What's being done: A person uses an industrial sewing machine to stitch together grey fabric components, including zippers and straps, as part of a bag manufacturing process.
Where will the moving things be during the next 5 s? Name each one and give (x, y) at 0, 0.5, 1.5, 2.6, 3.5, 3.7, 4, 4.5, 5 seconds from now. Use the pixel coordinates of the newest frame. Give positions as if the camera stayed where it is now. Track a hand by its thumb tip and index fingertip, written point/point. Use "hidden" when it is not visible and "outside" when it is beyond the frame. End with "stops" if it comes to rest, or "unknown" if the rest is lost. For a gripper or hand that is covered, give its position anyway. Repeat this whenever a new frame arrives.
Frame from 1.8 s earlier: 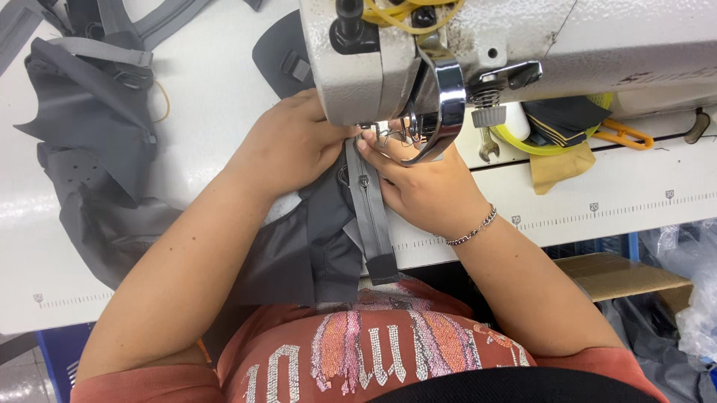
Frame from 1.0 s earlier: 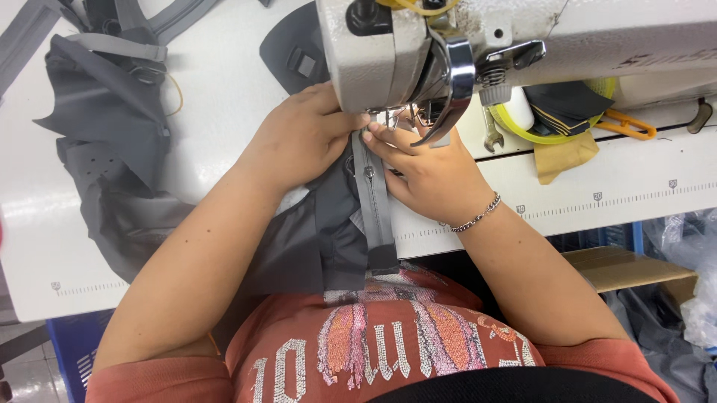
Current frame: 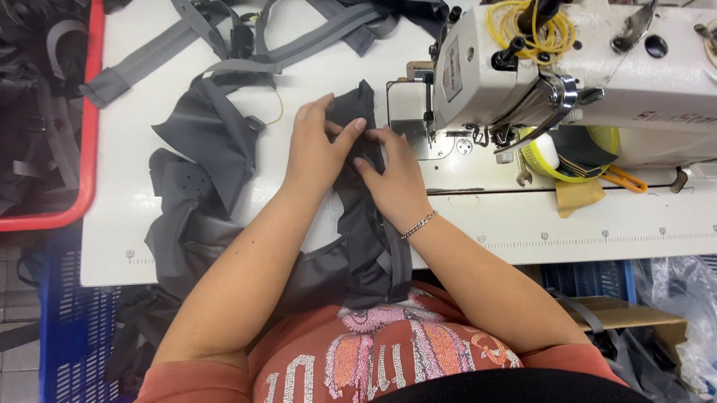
grey fabric bag panel with zipper and strap: (303, 235) (306, 211) (323, 213) (318, 222) (320, 223) (316, 226) (310, 227) (310, 228) (299, 235)
left hand: (358, 120)/(330, 101) (325, 102)/(327, 110) (366, 138)/(348, 133) (361, 127)/(360, 142) (369, 140)/(363, 160) (367, 139)/(361, 158) (340, 117)/(352, 115) (353, 117)/(356, 113) (351, 199)/(347, 165)
right hand: (356, 158)/(369, 131) (367, 149)/(365, 120) (365, 137)/(371, 116) (388, 119)/(382, 125) (387, 109)/(383, 106) (394, 108)/(387, 102) (384, 127)/(374, 119) (373, 142)/(370, 131) (380, 144)/(365, 130)

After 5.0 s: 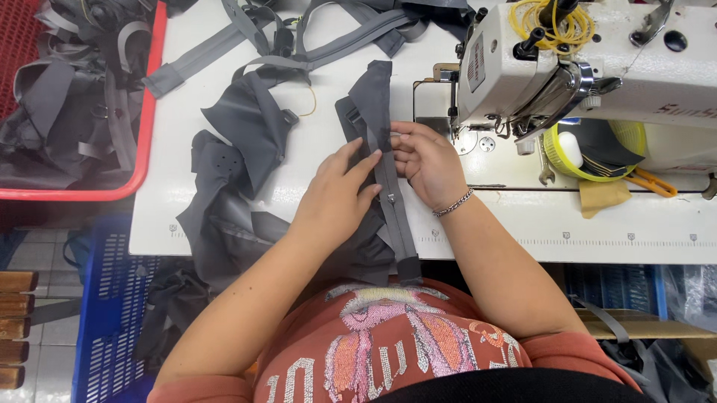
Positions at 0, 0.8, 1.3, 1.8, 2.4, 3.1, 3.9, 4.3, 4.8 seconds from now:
grey fabric bag panel with zipper and strap: (325, 218) (313, 215) (318, 218) (319, 219) (313, 225) (303, 230) (274, 208) (269, 208) (270, 196)
left hand: (376, 184)/(374, 153) (338, 160)/(346, 151) (342, 167)/(353, 157) (343, 176)/(359, 165) (336, 180)/(343, 164) (345, 223)/(358, 223) (322, 237)/(327, 246) (308, 236)/(318, 252) (311, 213)/(313, 232)
right hand: (405, 138)/(391, 124) (395, 131)/(415, 93) (402, 127)/(406, 120) (405, 126)/(411, 120) (407, 133)/(415, 126) (454, 185)/(470, 174) (448, 206)/(440, 226) (450, 211)/(437, 232) (435, 177)/(452, 157)

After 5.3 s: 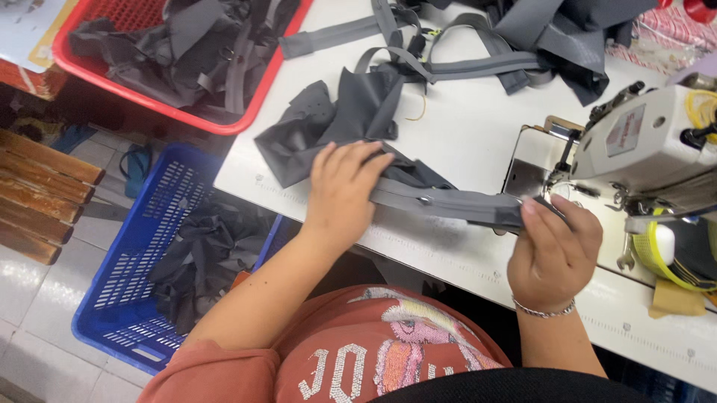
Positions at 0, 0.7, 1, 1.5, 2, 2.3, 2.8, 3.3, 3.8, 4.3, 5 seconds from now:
grey fabric bag panel with zipper and strap: (370, 157) (386, 160) (393, 157) (384, 139) (383, 160) (362, 164) (409, 186) (388, 141) outside (138, 1) (138, 1)
left hand: (361, 199)/(388, 157) (405, 251)/(415, 199) (366, 172)/(369, 155) (363, 224)/(402, 173) (479, 221)/(476, 211) (485, 225)/(479, 216) (384, 210)/(379, 176) (350, 160)/(351, 117) (190, 29)/outside (239, 79)/(251, 41) (224, 63)/(228, 48)
right hand: (540, 216)/(525, 207) (457, 217)/(450, 212) (456, 229)/(454, 230) (534, 226)/(537, 239) (531, 235)/(535, 240) (496, 227)/(501, 214) (565, 214)/(605, 188) (412, 191)/(404, 174) (425, 180)/(419, 166) (425, 176)/(418, 175) (427, 172)/(421, 172)

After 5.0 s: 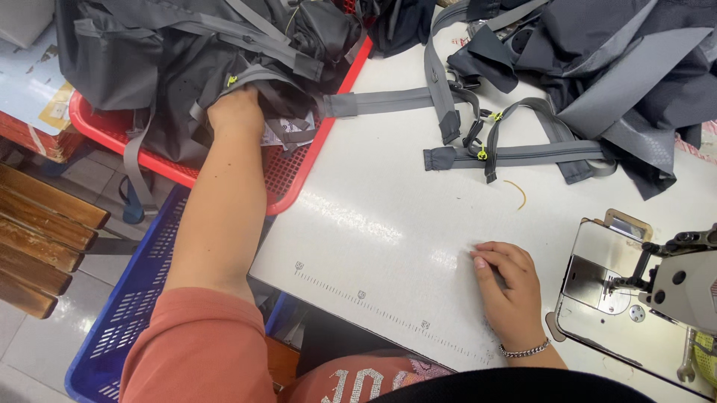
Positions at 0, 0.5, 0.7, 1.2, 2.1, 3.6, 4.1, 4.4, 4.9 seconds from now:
dark grey bag panel with yellow-pull zipper: hidden (282, 102) (304, 77) (529, 242) (554, 222) (511, 313) stops
left hand: (248, 112)/(252, 93) (284, 86)/(283, 88) (301, 64)/(306, 29) (530, 354)/(587, 362) (427, 238)/(434, 224) (448, 333)/(484, 291) (457, 339)/(488, 287) (464, 339)/(491, 290) (463, 316)/(466, 288)
right hand: (480, 261)/(471, 257) (476, 254)/(467, 253) (473, 257)/(467, 254) (484, 289)/(506, 262) (570, 250)/(566, 231) (504, 324)/(487, 297) (504, 313)/(501, 312) (504, 312)/(501, 310) (506, 308)/(510, 302)

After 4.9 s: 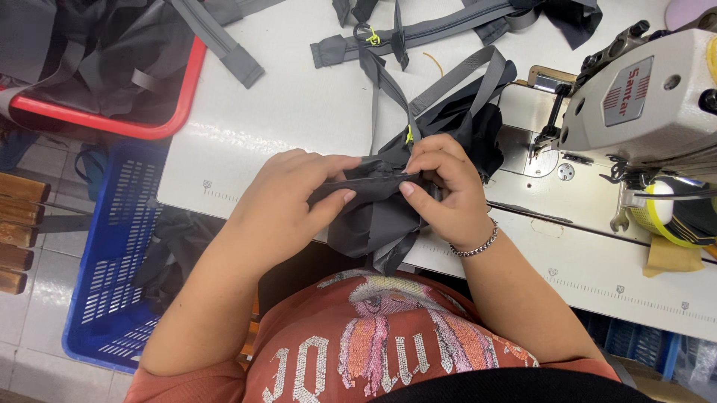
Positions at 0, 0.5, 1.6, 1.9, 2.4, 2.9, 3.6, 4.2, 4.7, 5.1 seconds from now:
dark grey bag panel with yellow-pull zipper: (401, 179) (423, 160) (436, 163) (443, 163) (406, 187) (375, 151) (379, 131) (415, 210) stops
dark grey bag panel with yellow-pull zipper: hidden hidden hidden hidden hidden (144, 35) (166, 34) (431, 143) (453, 141) (435, 121)
left hand: (349, 190)/(355, 165) (376, 216)/(383, 212) (396, 239)/(410, 232) (395, 236)/(412, 230) (322, 169)/(296, 138) (178, 69)/(182, 48) (204, 81)/outside (402, 243)/(457, 234) (327, 154)/(323, 142) (244, 114)/(247, 103)
right hand: (404, 180)/(408, 174) (447, 161)/(445, 171) (449, 147)/(455, 168) (445, 150)/(448, 148) (406, 171)/(409, 150) (416, 145)/(401, 135) (410, 129)/(430, 93) (503, 133)/(465, 121) (519, 154)/(430, 122) (506, 133)/(434, 102)

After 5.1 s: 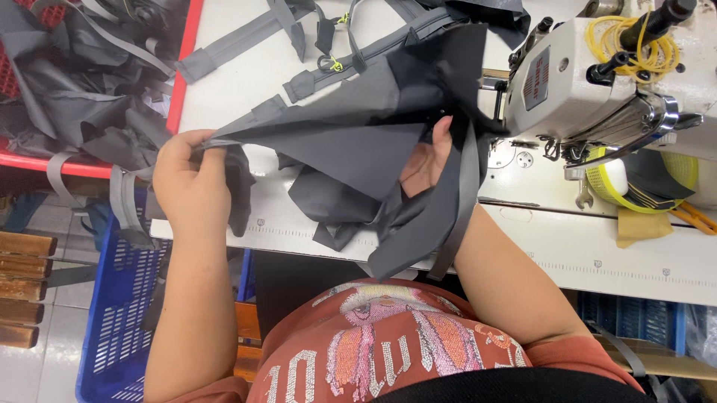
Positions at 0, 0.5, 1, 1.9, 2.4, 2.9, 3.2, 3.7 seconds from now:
dark grey bag panel with yellow-pull zipper: (387, 129) (423, 199) (436, 222) (420, 210) (424, 218) (423, 214) (423, 193) (415, 159)
left hand: (214, 146)/(216, 136) (381, 252)/(384, 249) (318, 184)/(307, 144) (317, 178)/(301, 142) (352, 204)/(341, 170) (347, 202)/(343, 170) (312, 169)/(302, 144) (103, 130)/(85, 106)
right hand: (453, 130)/(386, 113) (383, 148)/(350, 131) (353, 200)/(343, 176) (387, 189)/(379, 174) (377, 186)/(371, 180) (383, 191)/(370, 171) (369, 179)/(374, 155) (379, 139)/(393, 119)

